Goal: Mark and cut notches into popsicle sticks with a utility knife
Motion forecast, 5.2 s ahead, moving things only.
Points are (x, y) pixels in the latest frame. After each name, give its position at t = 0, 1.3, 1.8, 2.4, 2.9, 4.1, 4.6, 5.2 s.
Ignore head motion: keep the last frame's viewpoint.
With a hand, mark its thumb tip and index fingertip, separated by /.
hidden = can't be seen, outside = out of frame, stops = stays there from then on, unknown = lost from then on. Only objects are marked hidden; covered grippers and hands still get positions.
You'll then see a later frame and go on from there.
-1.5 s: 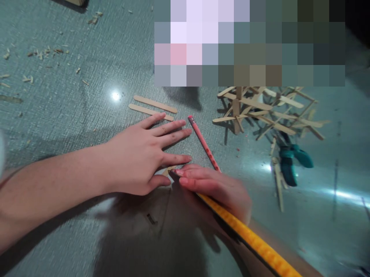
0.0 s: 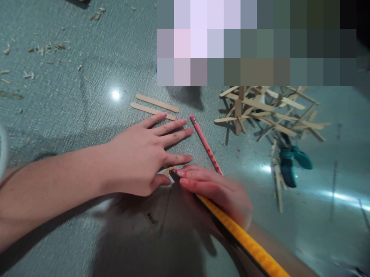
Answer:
yellow and black utility knife: (231, 228) (223, 232) (226, 233) (234, 229) (224, 232) (247, 231) (260, 219) (264, 221)
left hand: (170, 179)/(191, 159) (170, 180)/(189, 160) (169, 178)/(190, 161) (169, 180)/(190, 160) (168, 177)/(190, 160) (170, 184)/(189, 160) (174, 158)/(175, 164) (176, 158)/(170, 163)
right hand: (182, 190)/(177, 186) (181, 193)/(173, 185) (181, 190)/(175, 190) (183, 185)/(177, 187) (181, 191)/(175, 189) (188, 184)/(184, 187) (202, 183)/(202, 185) (196, 180)/(196, 184)

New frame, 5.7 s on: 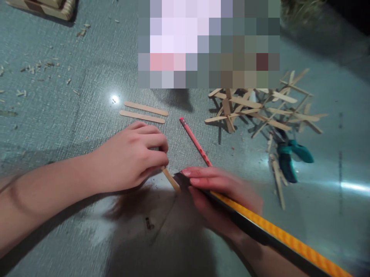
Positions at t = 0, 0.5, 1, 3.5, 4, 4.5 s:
yellow and black utility knife: (254, 223) (249, 220) (240, 222) (190, 244) (183, 246) (182, 249)
left hand: (165, 163)/(161, 169) (165, 167)/(160, 174) (165, 169)/(160, 174) (163, 170)/(160, 176) (161, 171)/(159, 178) (160, 174)/(159, 182)
right hand: (190, 185)/(188, 188) (183, 183)/(183, 186) (179, 184)/(177, 187) (181, 205)/(165, 204) (178, 207)/(162, 199) (176, 207)/(161, 197)

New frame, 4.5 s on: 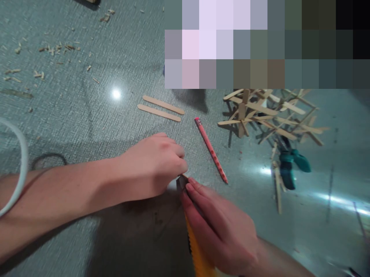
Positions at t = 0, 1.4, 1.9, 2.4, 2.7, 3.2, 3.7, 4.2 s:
yellow and black utility knife: (197, 245) (267, 248) (271, 240) (281, 233) (287, 229) (281, 227) (276, 226) (282, 224)
wooden popsicle stick: (180, 175) (200, 167) (200, 177) (205, 172) (197, 151) (202, 160) (192, 166) (183, 151)
left hand: (171, 170)/(170, 178) (179, 196)/(172, 195) (204, 193)/(173, 212) (194, 188)/(190, 187) (181, 155)/(186, 150) (183, 162)/(191, 161) (188, 167)/(196, 165) (180, 167)/(189, 169)
right hand: (187, 205)/(176, 193) (222, 202)/(209, 198) (208, 193)/(224, 181) unknown

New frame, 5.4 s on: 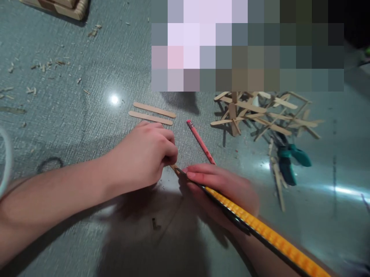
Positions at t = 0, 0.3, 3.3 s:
yellow and black utility knife: (246, 220) (241, 219) (228, 232)
right hand: (191, 181)/(184, 183) (189, 182)/(182, 182) (189, 191)/(189, 207)

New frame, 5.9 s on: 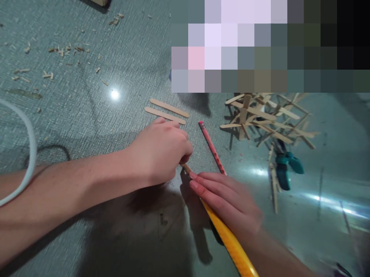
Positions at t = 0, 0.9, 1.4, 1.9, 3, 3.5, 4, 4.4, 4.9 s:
yellow and black utility knife: (223, 231) (216, 233) (212, 235) (248, 237) (265, 214) (260, 216) (242, 228) (242, 226) (249, 226)
wooden popsicle stick: (184, 165) (185, 166) (185, 165) (184, 173) (182, 170) stops
left hand: (172, 158)/(180, 167) (171, 157)/(181, 168) (170, 159)/(180, 168) (176, 168)/(176, 175) (178, 162)/(178, 172) (176, 163)/(177, 173) (174, 163)/(175, 171) stops

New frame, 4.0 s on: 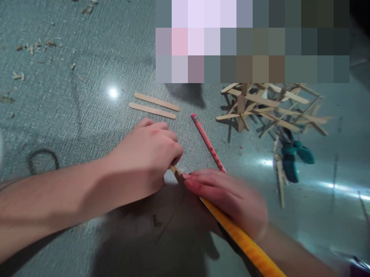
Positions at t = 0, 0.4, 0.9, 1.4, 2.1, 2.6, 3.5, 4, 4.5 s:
yellow and black utility knife: (234, 232) (234, 230) (241, 230) (243, 226) (234, 225) (229, 232) (268, 220) (277, 222) hidden
wooden popsicle stick: (173, 168) (173, 168) (172, 167) (173, 168) (173, 168) (173, 169) (180, 178) (176, 170) (177, 171)
left hand: (165, 162)/(166, 170) (164, 163)/(166, 170) (163, 164)/(166, 171) (163, 163)/(167, 172) (162, 165)/(167, 172) (164, 162)/(166, 172) (166, 173)/(159, 187) (173, 171)/(165, 175) (173, 168)/(172, 179)
right hand: (194, 191)/(179, 188) (197, 195)/(181, 195) (202, 197)/(191, 196) (191, 188)/(184, 194) (194, 196)/(181, 194) (193, 198)/(181, 197) (205, 189)/(206, 189) (204, 187)/(205, 187) unknown

